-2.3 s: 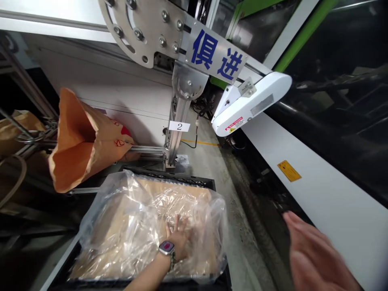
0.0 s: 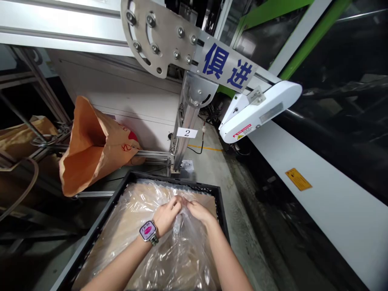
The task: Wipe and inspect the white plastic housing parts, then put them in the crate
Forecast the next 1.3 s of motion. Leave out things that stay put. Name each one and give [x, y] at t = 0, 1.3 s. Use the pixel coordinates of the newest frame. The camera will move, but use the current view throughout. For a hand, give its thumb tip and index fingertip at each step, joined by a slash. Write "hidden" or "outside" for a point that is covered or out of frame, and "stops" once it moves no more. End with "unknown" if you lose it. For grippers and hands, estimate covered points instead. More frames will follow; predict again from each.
large clear plastic liner bag: [164, 242] [156, 236]
left hand: [179, 212]/[182, 210] [196, 220]/[194, 219]

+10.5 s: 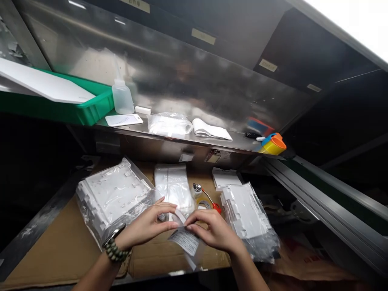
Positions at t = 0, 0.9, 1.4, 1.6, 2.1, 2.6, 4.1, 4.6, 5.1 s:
small printed label card: [185, 239] [186, 222] [211, 222] [225, 200] [195, 219] [186, 228] hidden hidden [288, 261]
small clear plastic pouch: [188, 241] [181, 216] [194, 247] [190, 218] [188, 224] [187, 226] hidden hidden [290, 262]
left hand: [177, 224]/[179, 213] [178, 217]/[168, 222] [196, 224]/[190, 228] [190, 210]/[183, 216] [191, 211]/[188, 216] [183, 205]/[182, 209] unknown
right hand: [189, 228]/[186, 229] [199, 219]/[199, 220] [216, 211]/[215, 212] [232, 198]/[230, 196] [201, 213]/[199, 213] [197, 219]/[191, 214] [281, 215]/[277, 216] unknown

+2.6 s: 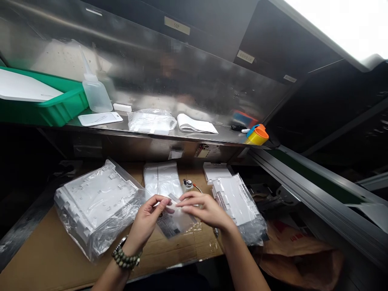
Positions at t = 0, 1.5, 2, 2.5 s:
small printed label card: [172, 222] hidden hidden [273, 240]
small clear plastic pouch: [173, 220] hidden hidden [275, 241]
right hand: [183, 212]/[177, 208] [267, 200]/[263, 202] unknown

